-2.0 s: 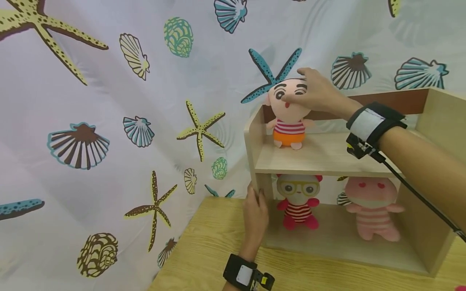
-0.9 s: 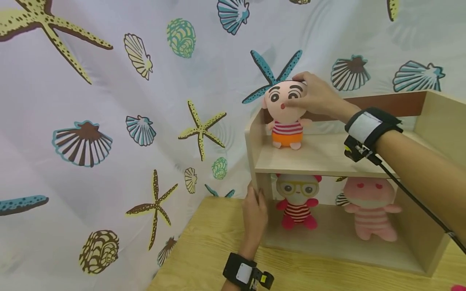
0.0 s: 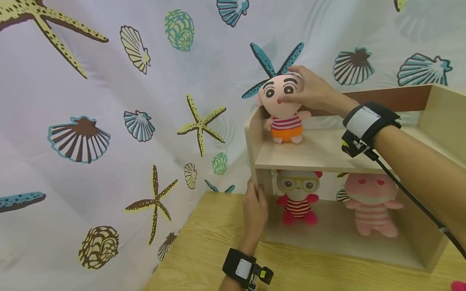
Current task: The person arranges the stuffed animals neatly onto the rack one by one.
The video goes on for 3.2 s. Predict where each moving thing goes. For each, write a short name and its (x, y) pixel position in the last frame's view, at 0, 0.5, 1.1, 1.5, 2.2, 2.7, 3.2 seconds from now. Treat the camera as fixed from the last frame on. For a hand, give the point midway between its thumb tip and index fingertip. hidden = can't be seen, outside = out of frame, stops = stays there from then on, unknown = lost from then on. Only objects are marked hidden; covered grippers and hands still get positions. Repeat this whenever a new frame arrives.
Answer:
right hand: (283, 85) (308, 87) (316, 94) (330, 102) (371, 135) (403, 148) (444, 163)

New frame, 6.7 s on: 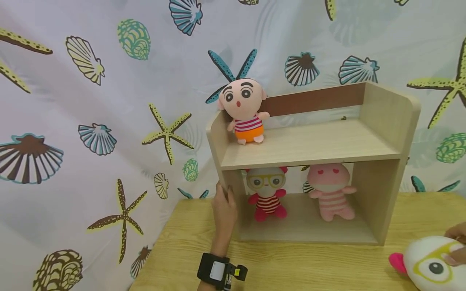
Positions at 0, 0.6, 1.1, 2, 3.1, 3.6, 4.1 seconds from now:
large panda plush with yellow glasses: hidden hidden hidden (368, 151) (342, 103) (338, 99) (334, 99)

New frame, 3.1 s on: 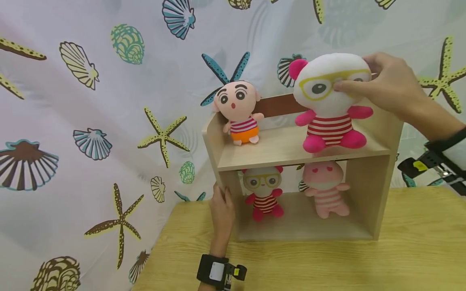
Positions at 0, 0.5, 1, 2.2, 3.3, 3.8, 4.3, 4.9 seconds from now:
large panda plush with yellow glasses: (332, 103) (328, 99) (325, 99) (326, 97) (329, 96) (331, 96) (337, 95) (337, 94)
right hand: (343, 80) (337, 78) (332, 77) (335, 75) (338, 78) (336, 81) (344, 83) (346, 98)

